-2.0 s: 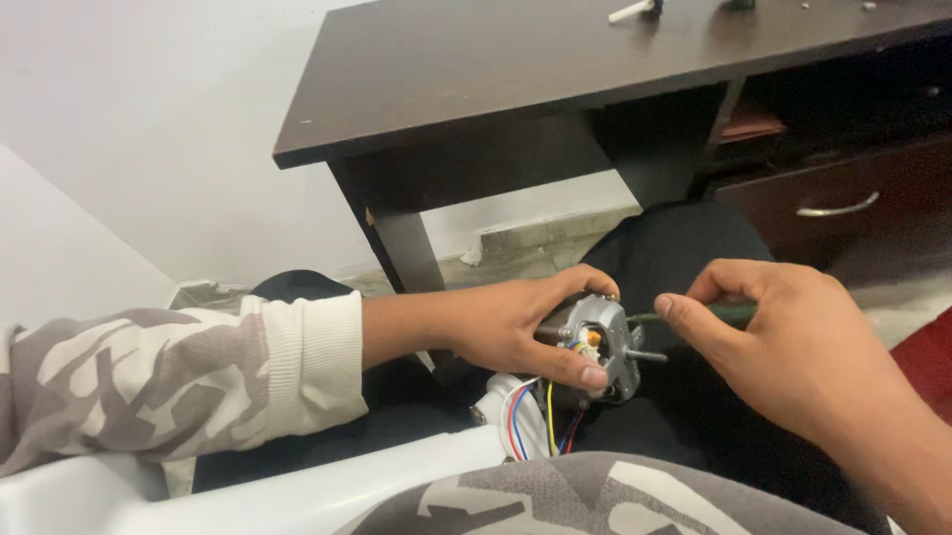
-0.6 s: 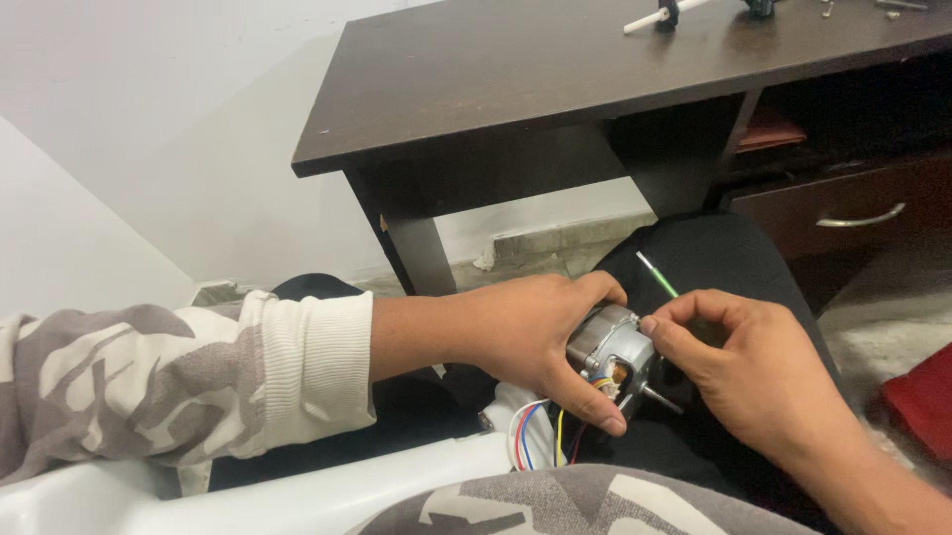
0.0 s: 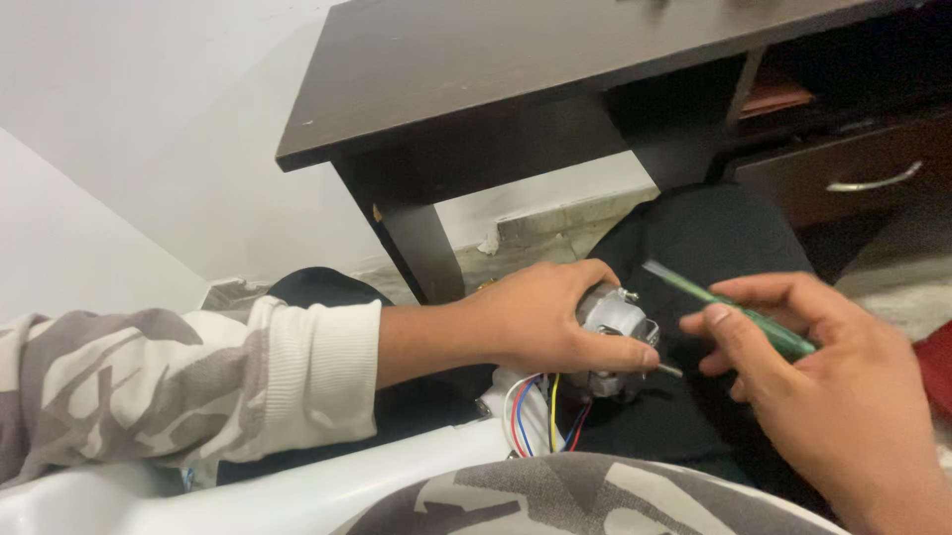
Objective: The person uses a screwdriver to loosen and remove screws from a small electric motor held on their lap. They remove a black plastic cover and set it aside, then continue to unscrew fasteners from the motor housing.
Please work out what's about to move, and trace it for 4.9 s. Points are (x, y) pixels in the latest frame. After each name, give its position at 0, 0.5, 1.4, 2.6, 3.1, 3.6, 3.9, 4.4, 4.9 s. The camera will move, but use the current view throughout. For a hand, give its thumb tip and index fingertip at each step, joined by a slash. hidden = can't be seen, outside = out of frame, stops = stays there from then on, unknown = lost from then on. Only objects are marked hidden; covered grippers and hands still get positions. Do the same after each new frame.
green-handled screwdriver: (732, 309) (723, 318) (731, 305) (725, 309) (720, 318) (721, 355) (748, 320) (716, 315) (723, 310)
left hand: (638, 365)/(603, 307) (638, 346)/(626, 304) (636, 357)/(628, 315) (633, 360)/(622, 313) (634, 357)/(619, 305) (640, 366)/(621, 306) (639, 359)/(620, 313) (634, 343)/(626, 312) (636, 356)/(621, 317)
right hand: (726, 313)/(728, 297) (718, 310)/(720, 330) (742, 285)/(730, 329) (723, 317)/(735, 328) (724, 290)/(707, 333) (690, 344)/(690, 309) (732, 310)/(734, 310) (708, 307)/(703, 315) (740, 290)/(722, 332)

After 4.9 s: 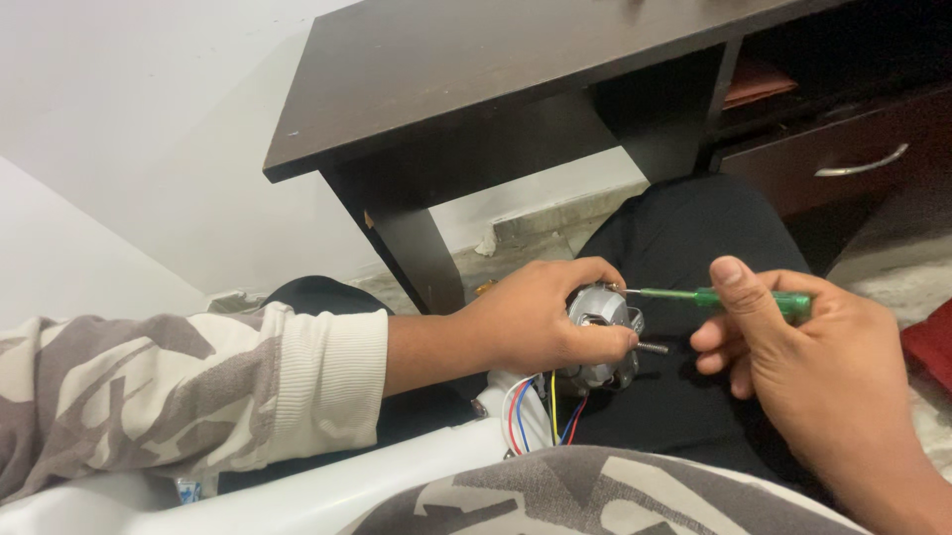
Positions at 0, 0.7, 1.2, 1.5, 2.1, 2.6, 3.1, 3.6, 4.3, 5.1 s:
small silver electric motor: (601, 336) (605, 335) (604, 334) (604, 336) (607, 336) (607, 336) (605, 334) (626, 337) (614, 331) (608, 327)
green-handled screwdriver: (714, 297) (716, 299) (712, 302) (708, 309) (713, 310) (711, 313) (710, 308) (742, 328) (735, 313) (733, 309)
left hand: (629, 347)/(613, 309) (628, 350)/(607, 306) (624, 349)/(604, 305) (625, 354)/(604, 311) (625, 357)/(604, 309) (628, 360)/(609, 308) (623, 358)/(605, 301) (645, 381)/(649, 298) (634, 362)/(628, 293) (629, 355)/(625, 298)
right hand: (729, 276)/(714, 319) (731, 276)/(720, 325) (710, 297)/(716, 310) (716, 298)/(712, 319) (712, 300)/(722, 334) (708, 307)/(709, 315) (696, 304)/(708, 312) (757, 322)/(734, 343) (724, 318)/(739, 318) (728, 294)/(725, 315)

